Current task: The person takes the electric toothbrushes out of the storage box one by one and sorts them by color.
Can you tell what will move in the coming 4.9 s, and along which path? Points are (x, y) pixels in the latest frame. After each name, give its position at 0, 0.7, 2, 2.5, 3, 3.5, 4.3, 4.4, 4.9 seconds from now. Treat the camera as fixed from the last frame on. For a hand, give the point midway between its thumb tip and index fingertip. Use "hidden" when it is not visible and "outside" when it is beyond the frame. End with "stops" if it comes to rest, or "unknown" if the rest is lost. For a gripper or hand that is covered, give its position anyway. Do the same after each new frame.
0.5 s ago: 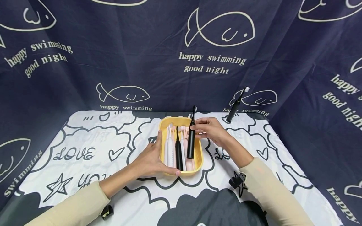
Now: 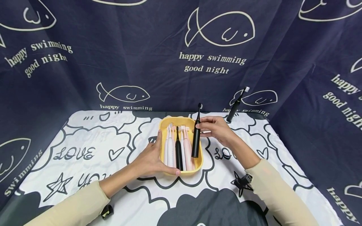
black electric toothbrush with dark bristles: (197, 134) (204, 132) (228, 124) (240, 121) (244, 117) (245, 115) (248, 110) (249, 109) (249, 107)
right hand: (201, 125) (209, 123) (234, 117) (248, 114) (250, 113) (252, 112) (254, 107) stops

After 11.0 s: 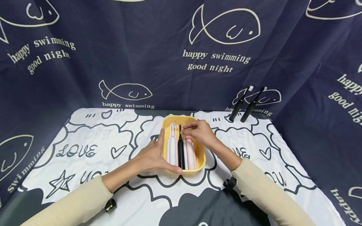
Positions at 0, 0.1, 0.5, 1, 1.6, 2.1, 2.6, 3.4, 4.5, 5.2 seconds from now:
black electric toothbrush with gray bristles: (181, 149) (181, 149) (181, 149) (180, 149) (179, 148) (179, 147) (180, 143) (187, 135) (200, 132) (210, 133)
right hand: (185, 131) (185, 131) (185, 134) (181, 136) (179, 135) (180, 129) (183, 125) (194, 116) (209, 113) (220, 114)

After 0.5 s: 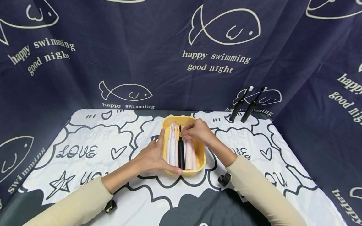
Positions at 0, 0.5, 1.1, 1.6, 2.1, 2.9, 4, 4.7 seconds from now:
black electric toothbrush with gray bristles: (181, 149) (180, 150) (179, 149) (179, 147) (180, 144) (187, 135) (200, 132) (210, 133)
right hand: (185, 134) (181, 136) (180, 135) (180, 130) (183, 125) (194, 116) (209, 113) (220, 115)

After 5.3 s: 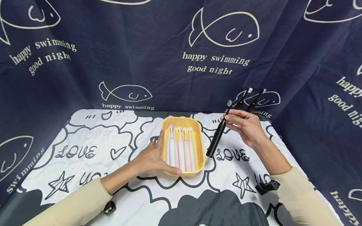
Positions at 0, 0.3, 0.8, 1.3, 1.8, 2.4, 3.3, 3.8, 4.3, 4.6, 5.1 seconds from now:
black electric toothbrush with gray bristles: (219, 132) (224, 130) (234, 125) (242, 121) (250, 118) (256, 115) (261, 113) (261, 111) stops
right hand: (230, 114) (236, 114) (247, 110) (255, 108) (262, 106) (269, 103) (272, 103) (273, 100) (272, 99) (271, 101) (268, 112)

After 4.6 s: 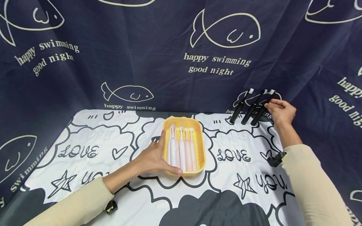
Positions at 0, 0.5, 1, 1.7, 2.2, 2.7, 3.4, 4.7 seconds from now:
right hand: (272, 102) (269, 112) (264, 119) (247, 127) (234, 130) (222, 131) (207, 136) (195, 138)

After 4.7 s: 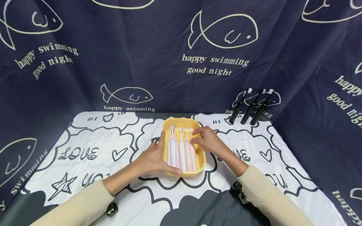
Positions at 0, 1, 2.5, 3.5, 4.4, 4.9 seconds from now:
pink electric toothbrush: (193, 152) (192, 152) (196, 146) (195, 139) (200, 135) (204, 132)
right hand: (194, 138) (194, 142) (197, 133) (196, 128) (203, 123) (209, 120)

